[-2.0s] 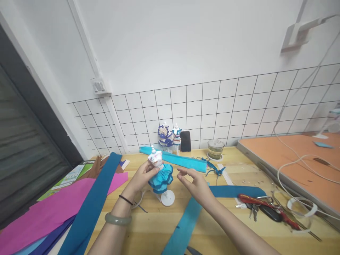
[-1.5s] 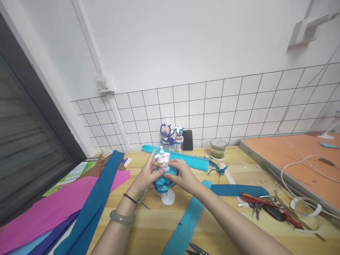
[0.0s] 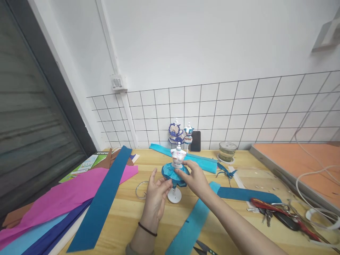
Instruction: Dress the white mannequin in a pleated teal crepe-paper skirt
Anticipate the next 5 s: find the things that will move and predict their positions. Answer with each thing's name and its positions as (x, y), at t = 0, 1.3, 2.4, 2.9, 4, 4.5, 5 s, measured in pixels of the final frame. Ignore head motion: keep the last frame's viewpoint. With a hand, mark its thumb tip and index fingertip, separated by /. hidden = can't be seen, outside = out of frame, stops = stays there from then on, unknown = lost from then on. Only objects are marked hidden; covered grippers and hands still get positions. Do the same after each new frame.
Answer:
white mannequin with teal skirt: (177, 169) (178, 171) (173, 174) (175, 172) (173, 173) stops
left hand: (172, 180)/(156, 169) (164, 187)/(162, 182) (164, 185)/(161, 179) (162, 193)/(162, 187) (155, 189)/(144, 182) (157, 172)/(152, 166) (163, 188)/(165, 191)
right hand: (177, 169)/(177, 165) (177, 169)/(177, 166) (174, 171)/(174, 169) (174, 170)/(174, 168) (173, 170)/(172, 167) (171, 172)/(168, 167) (171, 172)/(168, 169)

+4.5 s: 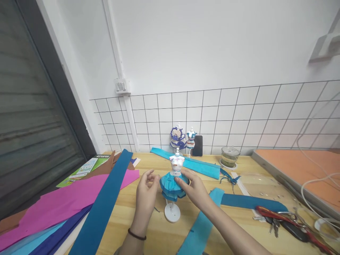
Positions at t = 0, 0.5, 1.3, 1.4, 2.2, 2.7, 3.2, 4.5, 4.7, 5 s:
white mannequin with teal skirt: (175, 180) (175, 180) (174, 179) (175, 180) (175, 180) (175, 179) (175, 180) (170, 187) (170, 188) (168, 189)
left hand: (161, 177)/(155, 171) (167, 194)/(170, 197) (162, 193)/(166, 195) (162, 191)/(165, 195) (162, 190)/(166, 190) (163, 191)/(166, 196) (161, 182)/(162, 183) (170, 182)/(155, 161) (169, 183)/(155, 163) (167, 185)/(155, 165)
right hand: (175, 177)/(172, 173) (176, 177)/(172, 174) (175, 177)/(172, 172) (175, 177)/(172, 172) (175, 177)/(172, 172) (175, 177)/(172, 173) (175, 177)/(172, 172) (205, 217)/(197, 209) (209, 237)/(200, 234) (207, 225)/(204, 235)

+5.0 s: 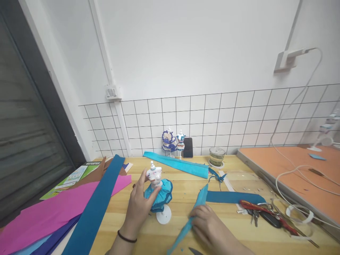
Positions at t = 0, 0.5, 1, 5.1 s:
teal crepe-paper strip: (190, 222) (208, 227) (228, 196) outside
left hand: (157, 186)/(145, 168) (157, 187)/(145, 169) (157, 189)/(145, 170) (197, 245)/(191, 234)
right hand: (195, 222)/(192, 232) (213, 228)/(215, 239) (232, 198)/(231, 202) (204, 252)/(195, 232)

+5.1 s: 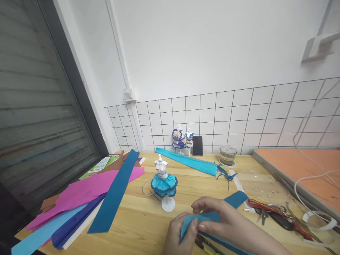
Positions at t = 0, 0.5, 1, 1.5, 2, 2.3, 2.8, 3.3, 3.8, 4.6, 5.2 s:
white mannequin with teal skirt: (164, 181) (164, 181) (166, 178) (176, 173) (186, 180) (189, 183) (188, 180) (188, 176) (189, 177) stops
teal crepe-paper strip: (212, 225) (215, 213) (211, 201) (200, 199) (207, 190) (204, 194) (206, 191) (206, 193) (208, 191) (209, 191) (210, 191)
left hand: (194, 221)/(191, 215) (169, 189)/(164, 186) (168, 172)/(164, 169) (174, 166)/(171, 156) (185, 170)/(189, 163) (187, 173)/(192, 166) (188, 169)/(184, 157) (188, 169)/(180, 166) (188, 170)/(187, 174) (192, 175)/(191, 176) (193, 176)/(190, 175)
right hand: (198, 225)/(193, 212) (198, 189)/(201, 198) (196, 184)/(200, 192) (190, 187)/(196, 194) (197, 179)/(200, 184) (193, 184)/(200, 187) (197, 178)/(198, 185) (194, 183)/(191, 178) (197, 177)/(195, 179) (198, 176)/(200, 177) (197, 175)/(202, 178)

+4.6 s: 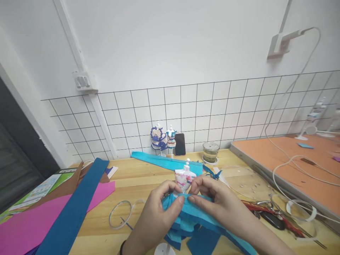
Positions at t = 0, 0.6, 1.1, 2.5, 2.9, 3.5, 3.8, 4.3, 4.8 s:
teal crepe-paper strip: (210, 221) (212, 221) (209, 224) (207, 219) (208, 220) (208, 220) (206, 220) (196, 209) (200, 217)
left hand: (182, 196)/(181, 197) (183, 198)/(179, 196) (179, 191)/(177, 194) (179, 192)/(175, 196) (180, 192)/(175, 195) (180, 191)/(170, 189) (178, 190)/(172, 178) (181, 195)/(180, 181) (179, 196)/(180, 179)
right hand: (190, 195)/(193, 197) (189, 195)/(197, 198) (190, 204)/(194, 202) (190, 196)/(195, 200) (189, 196)/(194, 200) (189, 196)/(194, 199) (188, 201)/(190, 193) (188, 216)/(188, 211) (188, 200)/(192, 211)

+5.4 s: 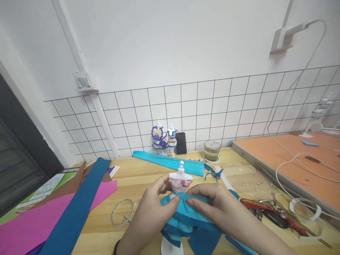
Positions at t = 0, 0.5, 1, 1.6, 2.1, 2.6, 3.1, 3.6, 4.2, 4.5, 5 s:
right hand: (187, 199)/(183, 207) (185, 201)/(175, 202) (187, 201)/(180, 208) (185, 197)/(188, 206) (186, 195)/(190, 205) (186, 197)/(188, 201) (188, 201)/(195, 204) (187, 204)/(187, 211) (186, 201)/(187, 206) (184, 198)/(187, 205) (184, 196)/(188, 195)

